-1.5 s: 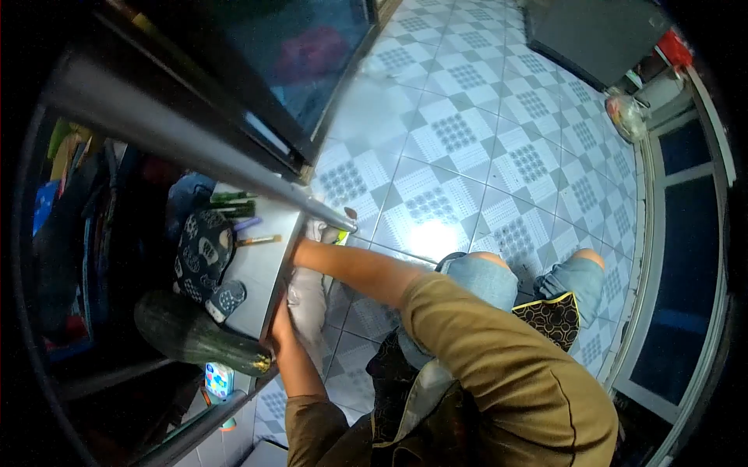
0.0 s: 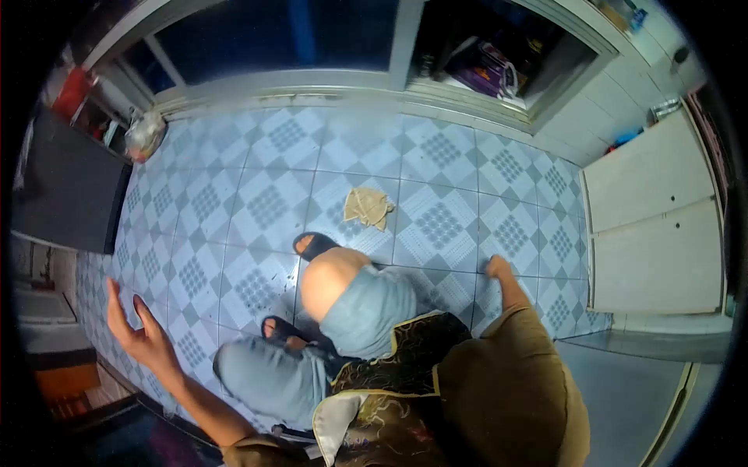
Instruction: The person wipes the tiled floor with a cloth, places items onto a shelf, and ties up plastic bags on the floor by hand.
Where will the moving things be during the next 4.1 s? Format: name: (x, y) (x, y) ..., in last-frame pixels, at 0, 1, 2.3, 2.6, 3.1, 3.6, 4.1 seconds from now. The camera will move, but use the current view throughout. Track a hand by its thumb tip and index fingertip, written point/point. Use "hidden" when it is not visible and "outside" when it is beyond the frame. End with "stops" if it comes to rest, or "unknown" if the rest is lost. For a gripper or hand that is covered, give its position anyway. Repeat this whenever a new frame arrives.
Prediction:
beige cleaning cloth: (368, 208) (407, 144) (502, 188) (434, 102) (499, 144) (381, 76) (406, 24)
left hand: (136, 297)/(117, 283) (227, 190)/(223, 177) (269, 170)/(268, 165) (279, 168)/(277, 163) (265, 164)/(264, 159) (265, 162)/(265, 149) (285, 121)/(280, 111)
right hand: (483, 265)/(487, 263) (423, 205)/(426, 191) (497, 221)/(507, 218) (398, 157)/(403, 149) (499, 182)/(506, 178) (358, 134)/(356, 122) (407, 117)/(406, 108)

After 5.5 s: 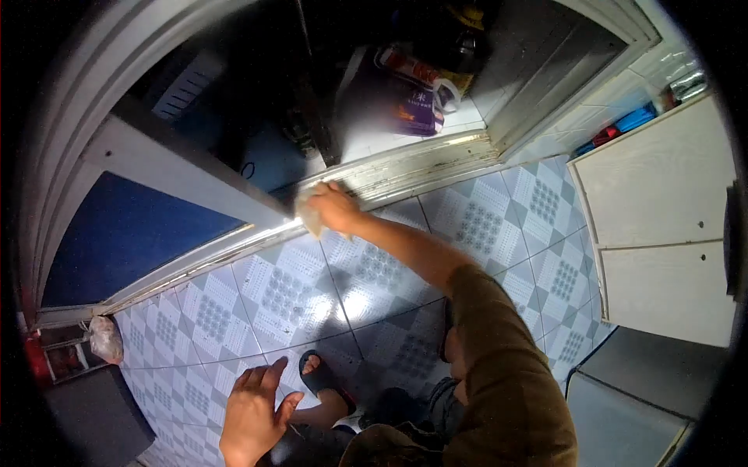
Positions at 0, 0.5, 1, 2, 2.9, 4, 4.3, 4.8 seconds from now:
beige cleaning cloth: (309, 210) (488, 164) (424, 161) (309, 255) (401, 238) (258, 341) (276, 362) (217, 345)
left hand: (301, 397)/(285, 363) (323, 401)/(303, 371) (375, 351)/(364, 323) (362, 389)/(347, 358) (284, 463)/(257, 441) outside/(218, 454) outside/(214, 455) outside/(210, 452)
right hand: (319, 214)/(309, 204) (475, 160)/(476, 156) (425, 160)/(425, 158) (323, 258)/(315, 244) (402, 243)/(406, 227) (258, 348)/(253, 336) (291, 361)/(279, 361) (229, 345)/(218, 349)

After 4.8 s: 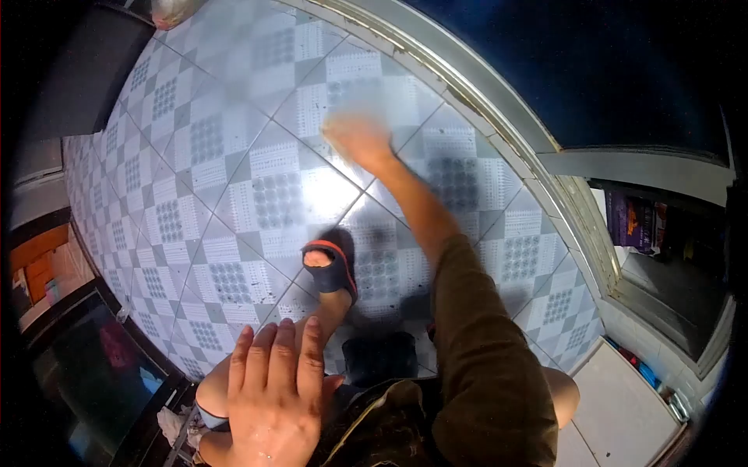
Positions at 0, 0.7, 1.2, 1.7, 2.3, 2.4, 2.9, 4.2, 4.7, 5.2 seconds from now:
beige cleaning cloth: (337, 131) (295, 143) (299, 136) (454, 183) (517, 181) (515, 186) (358, 77) (335, 147) (409, 118) (330, 55)
left hand: (325, 376)/(311, 325) (303, 374)/(281, 313) (297, 356)/(282, 293) (356, 321)/(366, 245) (377, 279)/(384, 212) (380, 286)/(396, 210) (372, 252)/(376, 196) (168, 324)/(169, 277) (141, 236)/(153, 187) (151, 217)/(164, 164)
right hand: (349, 147)/(332, 135) (310, 165)/(293, 155) (313, 146)/(297, 137) (452, 190)/(468, 180) (514, 185)/(530, 178) (512, 187)/(527, 185) (374, 90)/(374, 65) (328, 150)/(342, 135) (403, 119)/(420, 114) (333, 64)/(343, 47)

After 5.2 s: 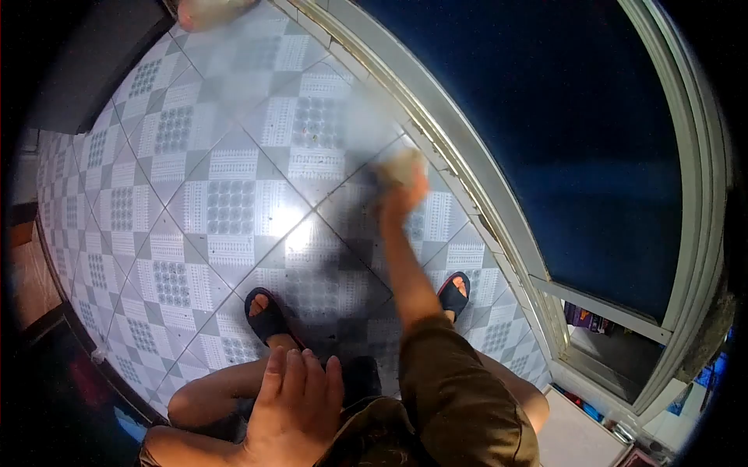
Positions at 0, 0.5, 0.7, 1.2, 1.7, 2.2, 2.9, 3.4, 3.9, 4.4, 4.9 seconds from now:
beige cleaning cloth: (399, 169) (359, 147) (370, 184) (300, 210) (174, 253) (150, 365) (174, 406) (170, 334) (192, 298) (181, 369) (160, 250)
small brown scrap: hidden hidden hidden (199, 422) (199, 422) (199, 422) (199, 422) (193, 408) (190, 415) (189, 414) (79, 395)
left hand: (336, 410)/(335, 360) (326, 422)/(342, 380) outside/(335, 440) outside (153, 420)/(152, 415) (203, 434)/(202, 429) (214, 434)/(210, 428) (190, 412)/(187, 412) (186, 411)/(182, 410) (184, 408)/(179, 406) (78, 393)/(74, 387)
right hand: (400, 180)/(414, 166) (370, 154)/(374, 134) (382, 194)/(389, 171) (329, 242)/(322, 181) (178, 256)/(159, 232) (155, 361)/(142, 359) (175, 403)/(172, 403) (184, 344)/(170, 335) (202, 302)/(189, 296) (185, 367)/(181, 366) (159, 243)/(158, 233)

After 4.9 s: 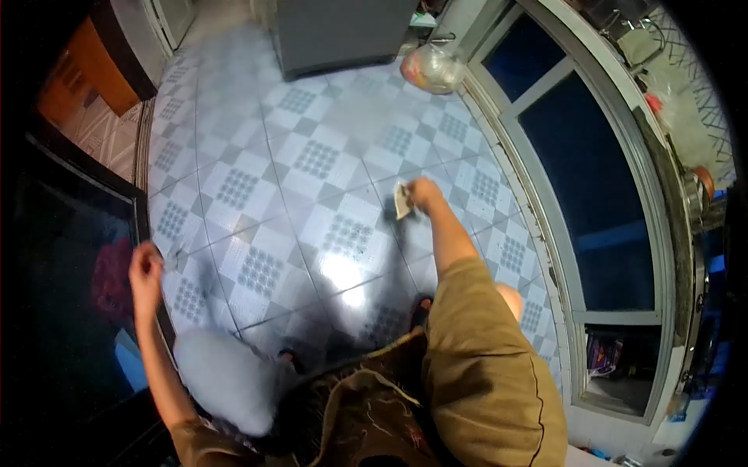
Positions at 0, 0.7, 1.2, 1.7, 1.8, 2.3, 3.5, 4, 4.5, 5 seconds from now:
beige cleaning cloth: (403, 200) (386, 143) (230, 185) (242, 176) (289, 152) (188, 166) (414, 275) (354, 210) (412, 171) (389, 210)
small brown scrap: (147, 264) (111, 236) (156, 261) (178, 272) (181, 273) (198, 226) (248, 146) (325, 130) (325, 153) (323, 152)
clear plastic wrapper: (173, 259) (173, 259) (173, 259) (175, 255) (178, 242) (199, 199) (261, 146) (342, 133) (343, 145) (340, 152)
left hand: (157, 259)/(154, 248) (101, 226)/(114, 224) (157, 257)/(145, 254) (175, 269)/(170, 270) (180, 260)/(178, 263) (197, 213)/(195, 216) (256, 146)/(252, 150) (333, 135)/(330, 139) (336, 153)/(332, 158) (330, 158)/(330, 161)
right hand: (414, 194)/(410, 189) (396, 134)/(383, 131) (238, 186)/(231, 183) (248, 176)/(247, 170) (294, 158)/(289, 147) (191, 167)/(189, 165) (417, 287)/(418, 268) (348, 224)/(345, 213) (408, 178)/(407, 167) (390, 217)/(384, 211)

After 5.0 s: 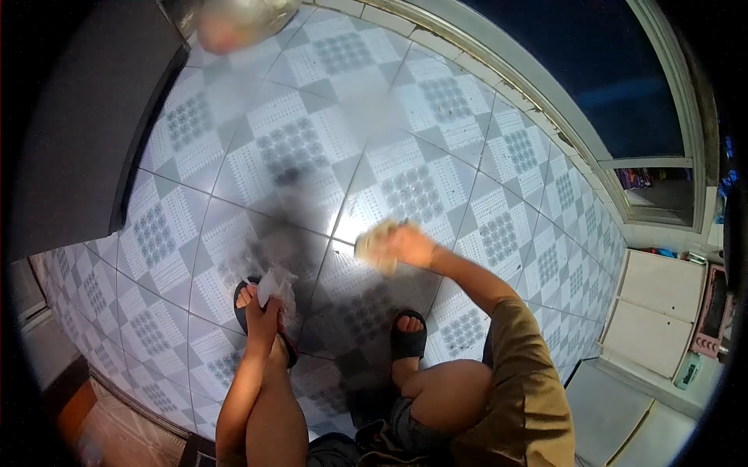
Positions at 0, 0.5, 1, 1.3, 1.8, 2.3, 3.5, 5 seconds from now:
beige cleaning cloth: (378, 245) (303, 289) (400, 87) (566, 29) hidden hidden (523, 118) (503, 148)
small brown scrap: (253, 290) (249, 292) (245, 294) (213, 268) hidden hidden hidden (342, 180)
clear plastic wrapper: (277, 288) (274, 278) (253, 275) (233, 236) hidden (260, 255) (366, 106) (357, 184)
left hand: (272, 294)/(273, 291) (272, 291)/(268, 292) (256, 288)/(256, 290) (232, 259)/(236, 267) unknown
right hand: (387, 253)/(374, 251) (314, 295)/(304, 290) (421, 91)/(409, 69) (579, 23)/outside unknown

